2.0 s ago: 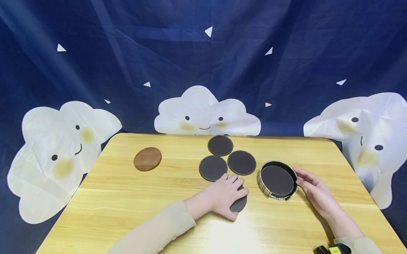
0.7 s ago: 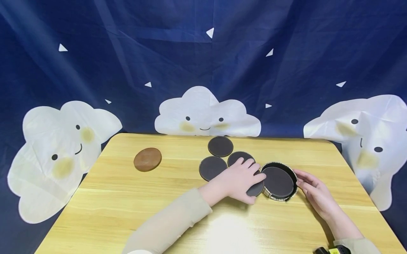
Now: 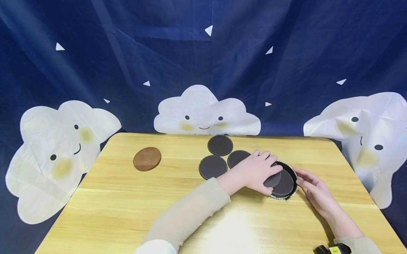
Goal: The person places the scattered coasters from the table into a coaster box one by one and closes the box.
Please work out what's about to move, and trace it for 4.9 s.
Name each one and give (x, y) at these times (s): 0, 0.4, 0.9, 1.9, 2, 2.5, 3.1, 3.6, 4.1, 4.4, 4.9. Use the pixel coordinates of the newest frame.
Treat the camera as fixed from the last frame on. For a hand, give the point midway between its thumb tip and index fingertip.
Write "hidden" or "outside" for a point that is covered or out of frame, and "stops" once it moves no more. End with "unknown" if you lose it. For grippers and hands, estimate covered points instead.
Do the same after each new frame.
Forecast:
black round coaster: (267, 175) (277, 176) (282, 181) (281, 181) (281, 181) (278, 179) stops
left hand: (276, 182) (285, 183) (292, 187) (292, 187) (292, 187) (290, 183) (277, 171) (260, 162) (251, 162) (251, 164) (253, 167)

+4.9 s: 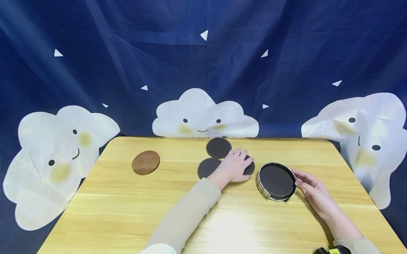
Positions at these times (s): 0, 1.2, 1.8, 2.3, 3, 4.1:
black round coaster: (242, 167) (242, 166) (242, 166) (242, 166) (244, 164) (256, 164)
left hand: (251, 168) (252, 168) (252, 168) (252, 170) (254, 167) (267, 168)

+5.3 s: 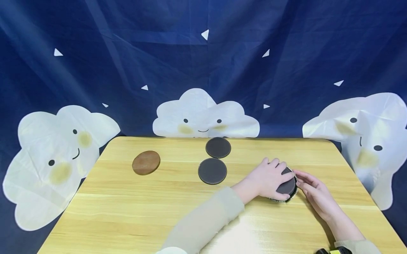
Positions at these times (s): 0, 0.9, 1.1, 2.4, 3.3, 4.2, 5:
left hand: (292, 187) (291, 187) (291, 188) (287, 185) (269, 179) (246, 172) (230, 171)

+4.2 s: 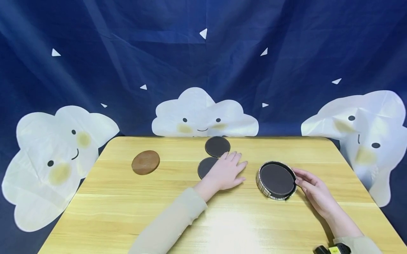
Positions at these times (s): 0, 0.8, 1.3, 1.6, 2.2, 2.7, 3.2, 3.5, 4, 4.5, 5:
black round coaster: (210, 169) (210, 169) (210, 169) (210, 169) (213, 171) (213, 171) (213, 171) (216, 172) (226, 171) (238, 171) (251, 171)
left hand: (246, 171) (229, 170) (224, 172) (223, 173) (223, 174) (222, 175) (222, 175) (225, 175) (235, 175) (248, 175) (261, 176)

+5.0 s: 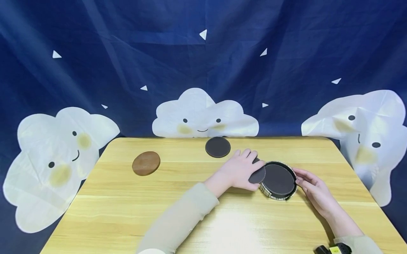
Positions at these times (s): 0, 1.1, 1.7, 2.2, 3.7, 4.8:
black round coaster: (252, 171) (280, 180) stops
left hand: (261, 176) (290, 188) (290, 188) (291, 188) (271, 170) (238, 158)

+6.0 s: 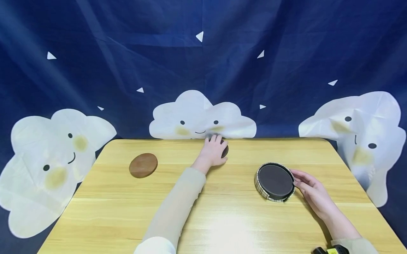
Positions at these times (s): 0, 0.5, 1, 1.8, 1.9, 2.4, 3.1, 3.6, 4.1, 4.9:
black round coaster: (217, 148) (217, 148) (218, 148) (216, 150) (216, 150) (219, 151) (235, 155) (247, 159) (259, 165) (275, 177)
left hand: (226, 151) (225, 150) (225, 150) (224, 151) (224, 151) (227, 153) (244, 158) (256, 163) (269, 170) (286, 184)

